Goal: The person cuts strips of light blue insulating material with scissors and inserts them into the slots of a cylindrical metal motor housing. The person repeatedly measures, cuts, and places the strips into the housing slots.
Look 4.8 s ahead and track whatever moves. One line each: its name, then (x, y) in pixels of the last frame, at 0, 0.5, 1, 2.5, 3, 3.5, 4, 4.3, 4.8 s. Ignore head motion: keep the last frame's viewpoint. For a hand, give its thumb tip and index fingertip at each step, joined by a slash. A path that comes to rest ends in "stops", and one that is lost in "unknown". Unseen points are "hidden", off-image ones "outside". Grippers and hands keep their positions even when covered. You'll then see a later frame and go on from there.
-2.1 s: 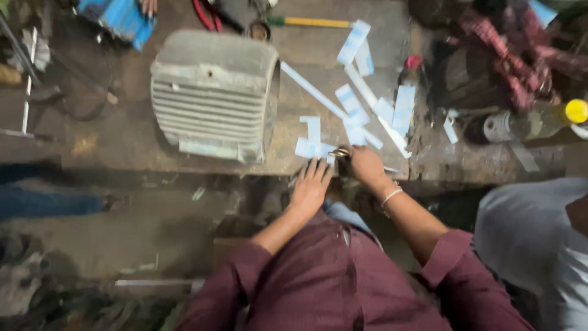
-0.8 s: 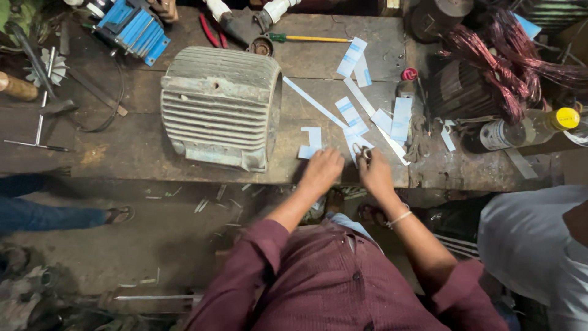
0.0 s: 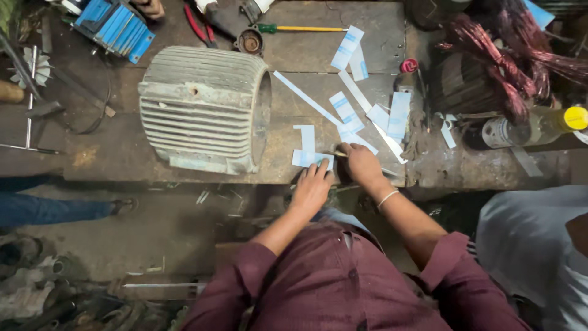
gold-handled scissors: (347, 155) (365, 135) stops
light blue insulation strip: (312, 160) (324, 150) (266, 108) hidden hidden hidden hidden hidden hidden
light blue insulation strip: (346, 112) (346, 112) (346, 112) (346, 112) (346, 112) (346, 112) (342, 100) (343, 90) (332, 182)
left hand: (326, 183)/(329, 175) (315, 151)/(314, 144) (246, 142)/(224, 121) (181, 135)/(169, 120) (178, 105)/(188, 102) (171, 108)/(176, 103) (115, 161)/(110, 155) (159, 197)/(153, 191) (334, 172)/(325, 152)
right hand: (348, 159)/(341, 149) (327, 166)/(327, 140) (267, 115)/(268, 101) (262, 115)/(259, 101) (268, 107)/(259, 92) (325, 104)/(325, 86) (346, 105)/(339, 81) (342, 97)/(341, 72) (336, 163)/(337, 153)

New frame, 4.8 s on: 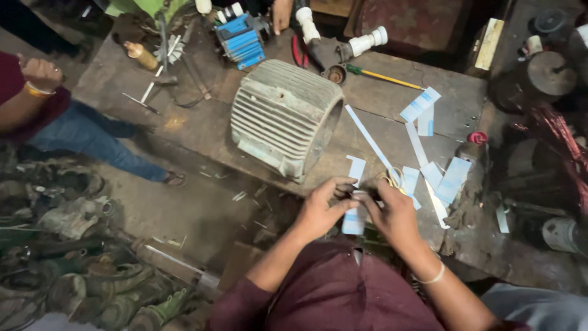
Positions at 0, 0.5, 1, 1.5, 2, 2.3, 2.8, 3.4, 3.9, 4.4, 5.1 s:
gold-handled scissors: (393, 181) (393, 181) (393, 181) (393, 181) (393, 181) (393, 181) (393, 181) (393, 181) (400, 200) (402, 204) (425, 207)
light blue insulation strip: (354, 216) (352, 221) (369, 230) (361, 221) (370, 223) (370, 217) (367, 227) (398, 209) (372, 188) (378, 185) (392, 209)
left hand: (355, 202)/(354, 183) (351, 214)/(355, 209) (360, 224)/(359, 214) (346, 220)/(344, 215) (352, 234)/(357, 210) (358, 219)/(364, 214) (367, 213)/(369, 206) (391, 205)/(392, 203) (377, 219)/(384, 203) (372, 219)/(384, 204) (387, 225)/(384, 216)
right hand: (360, 195)/(364, 187) (365, 229)/(366, 219) (374, 222)/(376, 217) (360, 225)/(367, 220) (381, 227)/(386, 218) (373, 236)/(374, 225) (380, 219)/(381, 215) (402, 213)/(409, 213) (403, 208)/(410, 200) (399, 212)/(399, 199) (399, 204)/(404, 207)

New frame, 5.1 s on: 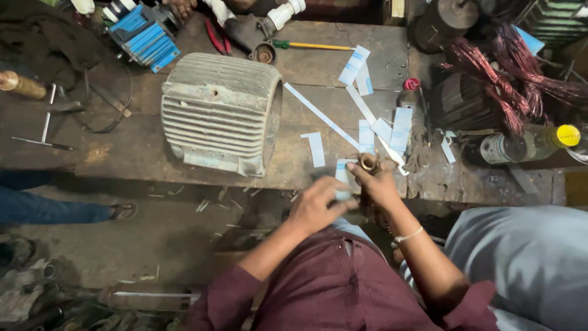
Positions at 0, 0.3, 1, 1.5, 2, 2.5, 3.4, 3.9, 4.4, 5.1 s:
gold-handled scissors: (373, 165) (382, 172) (349, 154) (344, 155) (362, 137) stops
light blue insulation strip: (345, 177) (350, 169) (319, 162) (316, 162) (317, 150) (266, 116) (267, 120) hidden hidden hidden
light blue insulation strip: (382, 130) (382, 130) (382, 130) (382, 130) (382, 130) (382, 130) (382, 130) (382, 130) (382, 130) (374, 120)
L-shaped light blue scrap: (316, 148) (316, 148) (316, 148) (316, 148) (316, 148) (316, 148) (316, 148) (316, 148) (308, 133) (350, 82)
left hand: (347, 196)/(342, 187) (341, 168)/(339, 163) (325, 192)/(333, 174) (325, 188)/(332, 179) (309, 151)/(310, 142) (248, 173)/(243, 167) (223, 191)/(219, 187) (229, 194)/(225, 190) (242, 202)/(239, 196) (314, 183)/(310, 176)
right hand: (350, 170)/(355, 172) (358, 171)/(357, 163) (350, 160)/(352, 154) (347, 163)/(344, 155) (320, 165)/(320, 138) (262, 120)/(261, 110) (266, 126)/(263, 115) (265, 132)/(258, 121) (306, 170)/(310, 140) (368, 124)/(375, 101)

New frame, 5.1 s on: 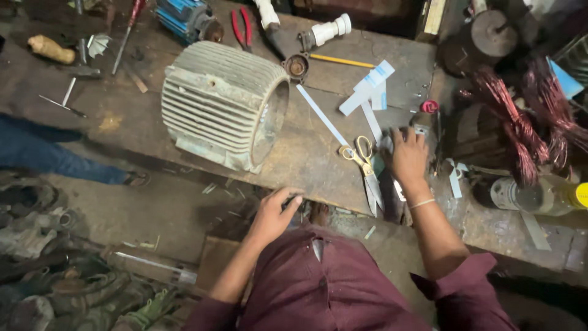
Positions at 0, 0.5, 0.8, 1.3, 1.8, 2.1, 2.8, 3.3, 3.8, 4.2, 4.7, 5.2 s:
gold-handled scissors: (365, 165) (365, 165) (365, 165) (365, 165) (365, 165) (365, 165) (365, 165) (365, 165) (365, 165) (372, 162) (354, 184) (359, 172)
light blue insulation strip: (390, 145) (369, 168) (322, 189) (319, 193) (319, 215) (329, 208) (326, 210) (321, 209) (339, 204) (338, 147) (337, 161) (335, 162)
left hand: (300, 197)/(300, 189) (313, 198)/(314, 185) (317, 193)/(321, 184) (306, 201)/(310, 192) (305, 210)/(303, 204) (305, 213)/(306, 208) (314, 210)/(318, 206) (312, 198)/(313, 191) (333, 200)/(334, 195) (346, 179)/(349, 176) (331, 196)/(343, 181) (337, 193)/(342, 185)
right hand: (381, 149)/(392, 127) (386, 164)/(386, 143) (331, 204)/(328, 192) (319, 203)/(323, 197) (322, 216)/(320, 209) (324, 213)/(331, 210) (326, 228)/(329, 218) (324, 203)/(329, 197) (341, 204)/(344, 201) (371, 174)/(385, 158) (360, 184)/(358, 176) (367, 175)/(366, 166)

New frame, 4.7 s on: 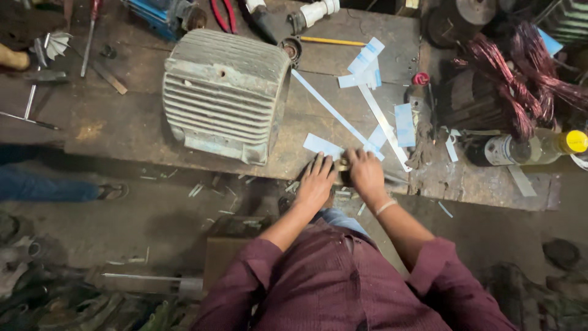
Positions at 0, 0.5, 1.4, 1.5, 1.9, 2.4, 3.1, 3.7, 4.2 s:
gold-handled scissors: (347, 165) (349, 153) (380, 160) (385, 161) (360, 158) (352, 170) (348, 138) stops
light blue insulation strip: (323, 147) (321, 148) (355, 154) (357, 157) (323, 152) (323, 158) (319, 150) (258, 122) (254, 119)
left hand: (327, 181)/(336, 164) (332, 177)/(336, 168) (349, 153)/(342, 150) (353, 155)/(346, 152) (342, 171)/(342, 167) (331, 186)/(336, 170) (305, 154)/(308, 143) (245, 184)/(234, 173) (228, 187)/(220, 179)
right hand: (353, 164)/(349, 157) (356, 155)/(353, 147) (353, 158)/(362, 159) (356, 157)/(364, 158) (357, 159)/(362, 154) (352, 171)/(347, 160) (323, 167)/(326, 141) (252, 123)/(253, 116) (248, 125)/(251, 109)

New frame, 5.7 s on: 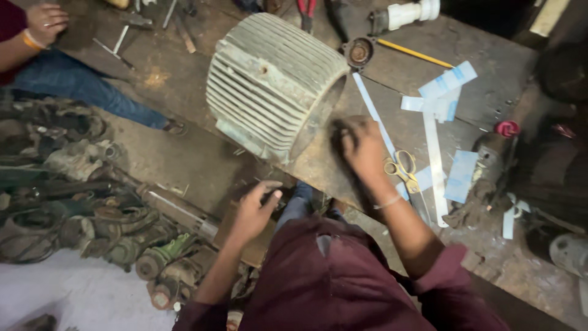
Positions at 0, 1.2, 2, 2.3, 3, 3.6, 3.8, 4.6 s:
light blue insulation strip: (460, 176) (357, 187) (342, 219) (351, 220) (356, 229) (348, 208) (350, 219) (367, 229)
left hand: (278, 193)/(278, 183) (351, 183)/(355, 178) (344, 202)/(348, 196) (345, 205)/(346, 195) (347, 209)/(345, 201) (338, 217)/(337, 191) (347, 213)/(350, 203) (359, 215)/(359, 207)
right hand: (348, 137)/(348, 120) (350, 245)/(353, 226) (355, 213)/(362, 207) (361, 204)/(364, 199) (359, 213)/(364, 203) (369, 206)/(376, 187) (364, 218)/(368, 209) (378, 217)/(378, 213)

